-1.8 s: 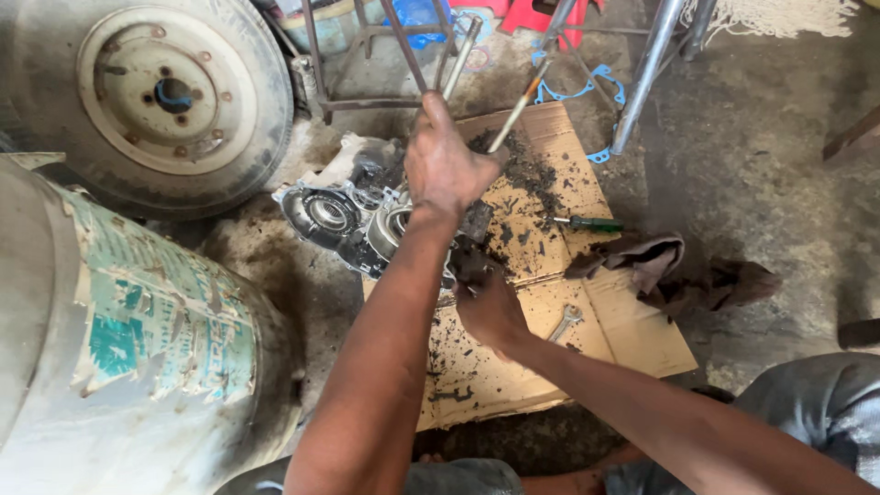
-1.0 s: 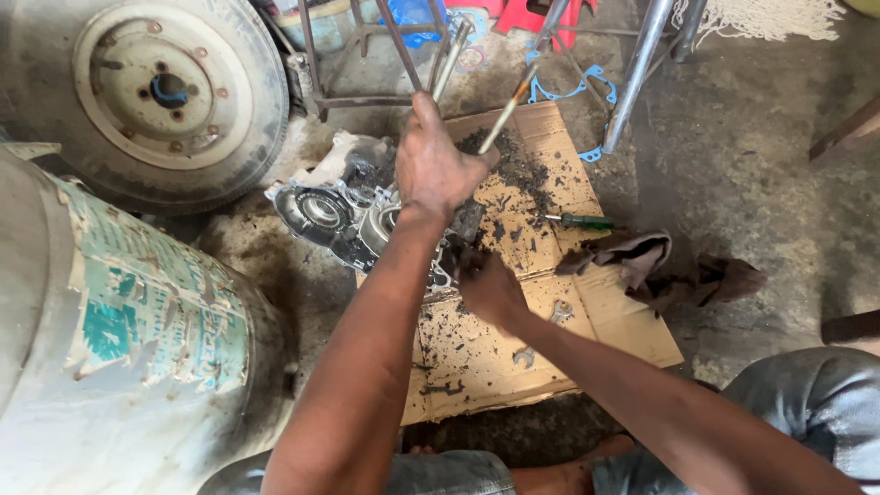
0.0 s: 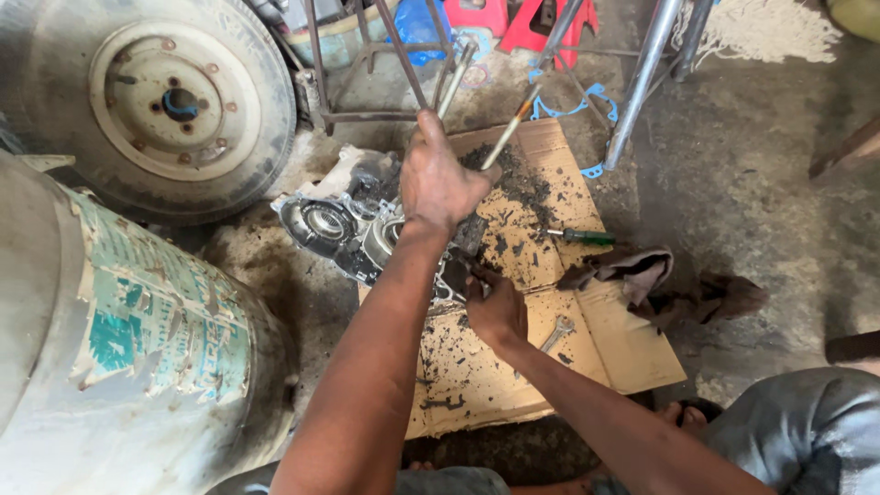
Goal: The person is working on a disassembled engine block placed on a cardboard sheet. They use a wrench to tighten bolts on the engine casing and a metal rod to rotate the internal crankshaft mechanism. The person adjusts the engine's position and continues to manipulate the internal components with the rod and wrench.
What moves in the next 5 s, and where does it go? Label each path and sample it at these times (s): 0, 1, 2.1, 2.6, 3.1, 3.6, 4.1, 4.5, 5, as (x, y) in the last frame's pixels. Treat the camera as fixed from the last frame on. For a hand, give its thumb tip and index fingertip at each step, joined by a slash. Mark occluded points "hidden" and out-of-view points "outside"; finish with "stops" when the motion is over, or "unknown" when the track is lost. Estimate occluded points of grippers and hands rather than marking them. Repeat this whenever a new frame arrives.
left hand: (494, 169)/(430, 118) (490, 163)/(432, 113) (486, 168)/(434, 122) (492, 167)/(430, 115) (493, 167)/(431, 116) (493, 166)/(431, 115) (489, 168)/(426, 114) (490, 164)/(430, 112) (498, 152)/(441, 96)
right hand: (470, 281)/(473, 273) (480, 280)/(468, 275) (480, 266)/(462, 268) (480, 277)/(463, 277) (467, 269)/(465, 269) (464, 270)/(464, 270) (479, 270)/(477, 262) (474, 263)/(467, 264) (470, 266)/(462, 264)

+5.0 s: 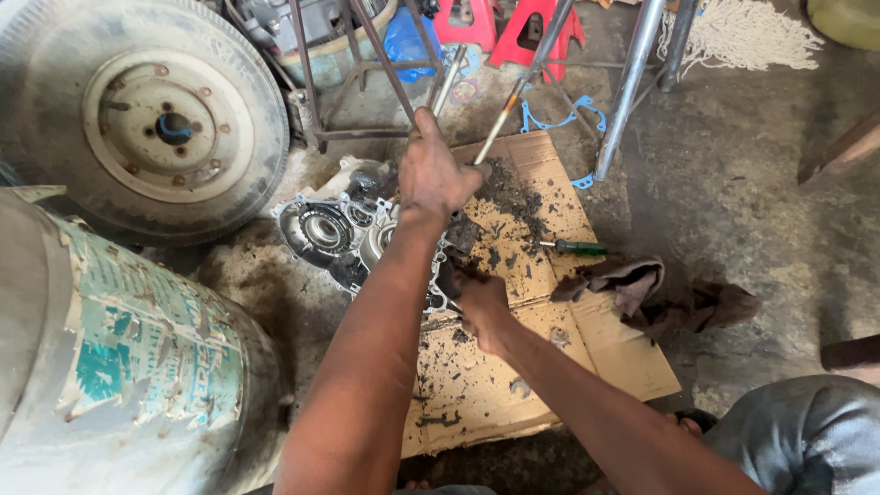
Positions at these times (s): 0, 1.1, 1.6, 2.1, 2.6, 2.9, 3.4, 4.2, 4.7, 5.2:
engine crankcase half with long studs: (382, 234) (383, 234) (382, 237) (378, 237) (376, 237) (375, 247) (367, 267) (377, 249) stops
flat metal scraper tool: hidden hidden hidden hidden hidden hidden (516, 303) (483, 313) (466, 307) (474, 300)
left hand: (483, 168)/(426, 116) (484, 171)/(430, 123) (483, 173)/(426, 123) (478, 176)/(422, 126) (477, 177)/(416, 131) (477, 194)/(418, 150) (449, 244)/(413, 214) (311, 307)/(263, 261) (327, 300)/(285, 254) (354, 282)/(315, 236)
right hand: (462, 281)/(453, 279) (452, 282)/(446, 282) (453, 279)/(444, 281) (455, 289)/(440, 285) (450, 295)/(443, 290) (473, 313)/(464, 296) (514, 316)/(516, 292) (481, 327)/(474, 298) (466, 318)/(463, 296) (472, 312)/(487, 309)

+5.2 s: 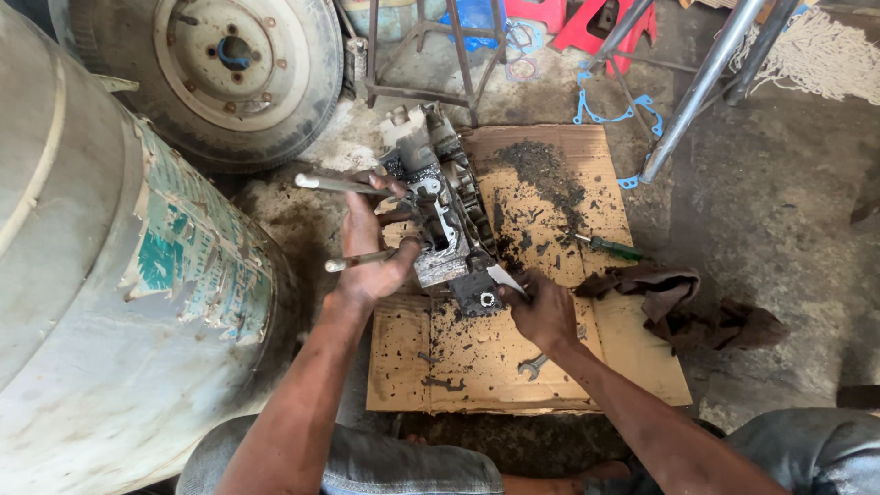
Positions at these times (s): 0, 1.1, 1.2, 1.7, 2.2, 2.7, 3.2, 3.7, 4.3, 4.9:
engine crankcase half with long studs: (443, 206) (433, 205) (431, 203) (427, 201) stops
flat metal scraper tool: (506, 279) (494, 273) (504, 275) (502, 273) (499, 271) (492, 270) (494, 268) (494, 266) (486, 284) (484, 282)
left hand: (406, 235)/(383, 182) (398, 242)/(373, 189) (395, 242)/(370, 190) (396, 239)/(369, 187) (397, 238)/(372, 185) (400, 240)/(373, 186) (399, 241)/(372, 189) (386, 247)/(357, 196) (368, 253)/(336, 205) (369, 254)/(339, 205)
right hand: (503, 290)/(517, 290) (494, 285)/(509, 287) (497, 286)/(515, 285) (496, 287)/(511, 288) (496, 285)/(512, 287) (493, 283)/(511, 284) (496, 278)/(515, 279) (490, 275)/(507, 277) (479, 293)/(471, 284) (475, 295)/(472, 290)

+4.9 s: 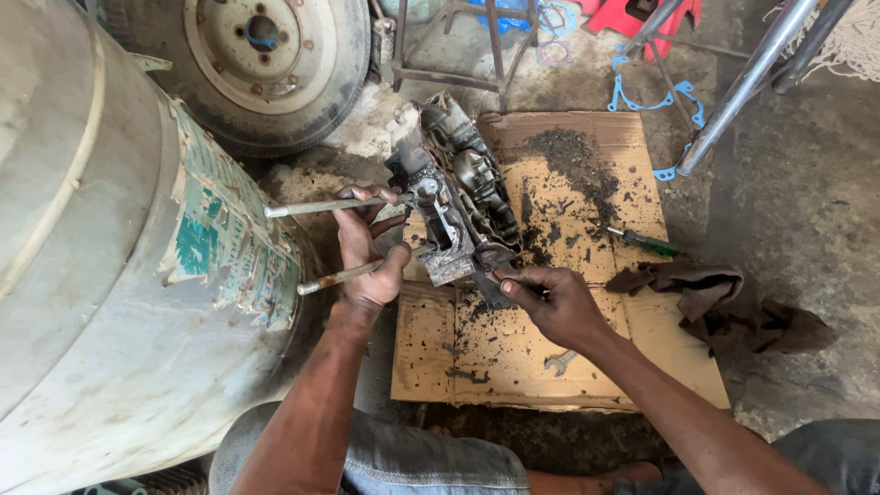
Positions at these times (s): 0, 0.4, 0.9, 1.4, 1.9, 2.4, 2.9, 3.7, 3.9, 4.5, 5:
flat metal scraper tool: (513, 278) (505, 273) (512, 271) (496, 298) (511, 267) (504, 264) (509, 254) (522, 259) (517, 260) (509, 258) (502, 263)
right hand: (504, 291)/(500, 285) (497, 284)/(501, 295) (502, 284)/(501, 295) (488, 301)/(491, 306) (498, 270)/(495, 275) (492, 276)/(491, 283) (500, 262)/(489, 262) (510, 265)/(503, 263) (506, 268)/(502, 273) (503, 271)/(502, 272) (498, 273)/(500, 270)

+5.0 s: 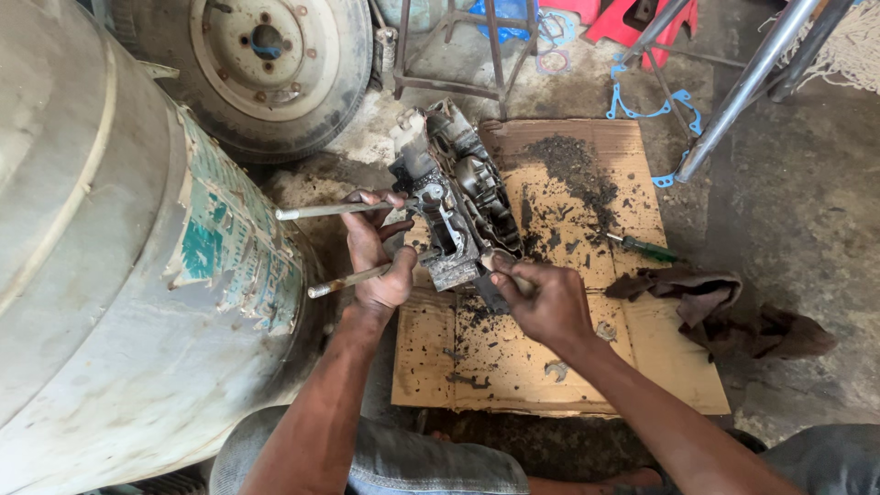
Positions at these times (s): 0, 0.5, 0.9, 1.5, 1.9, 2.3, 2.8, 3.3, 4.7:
flat metal scraper tool: (503, 268) (503, 266) (503, 266) (500, 260) (527, 208) (505, 257) (500, 251) (508, 258) (512, 226)
right hand: (499, 278)/(500, 275) (506, 274)/(508, 271) (508, 272)/(509, 262) (511, 272)/(516, 262) (515, 225)/(518, 210) (515, 267)/(507, 247) (500, 256)/(498, 238) (513, 268)/(504, 247) (503, 228)/(504, 206)

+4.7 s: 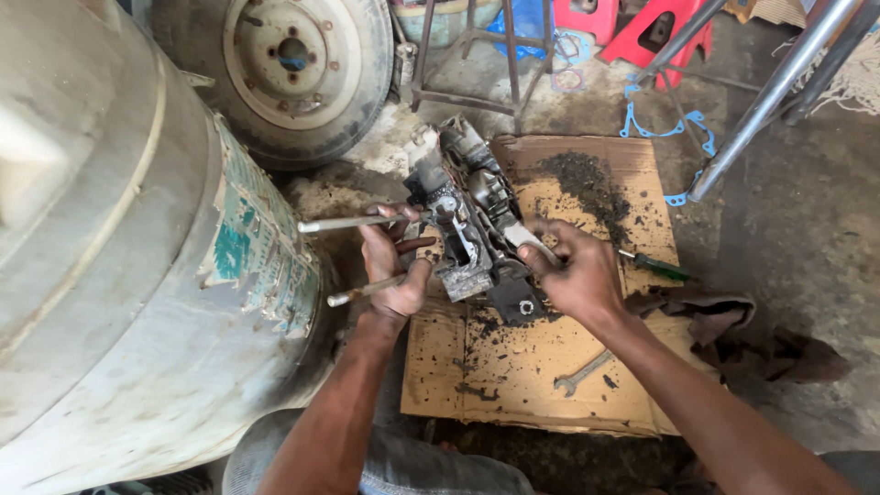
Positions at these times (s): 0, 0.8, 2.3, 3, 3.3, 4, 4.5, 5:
engine crankcase half with long studs: (470, 217) (462, 220) (458, 217) (457, 221) (457, 221) (457, 224) (469, 221) (510, 234)
flat metal scraper tool: (528, 242) (501, 244) (497, 242) (501, 216) (509, 233) (498, 223) (516, 202) (549, 261)
left hand: (416, 259)/(390, 213) (411, 260)/(385, 215) (412, 257)/(386, 213) (415, 258)/(390, 215) (413, 260)/(390, 215) (425, 252)/(402, 204) (454, 238)/(443, 164) (468, 229)/(489, 208)
right hand: (519, 244)/(521, 223) (508, 251)/(518, 235) (500, 247)/(509, 247) (486, 214)/(503, 225) (495, 232)/(500, 238) (513, 232)/(517, 220) (540, 206)/(526, 185) (561, 266)/(567, 250)

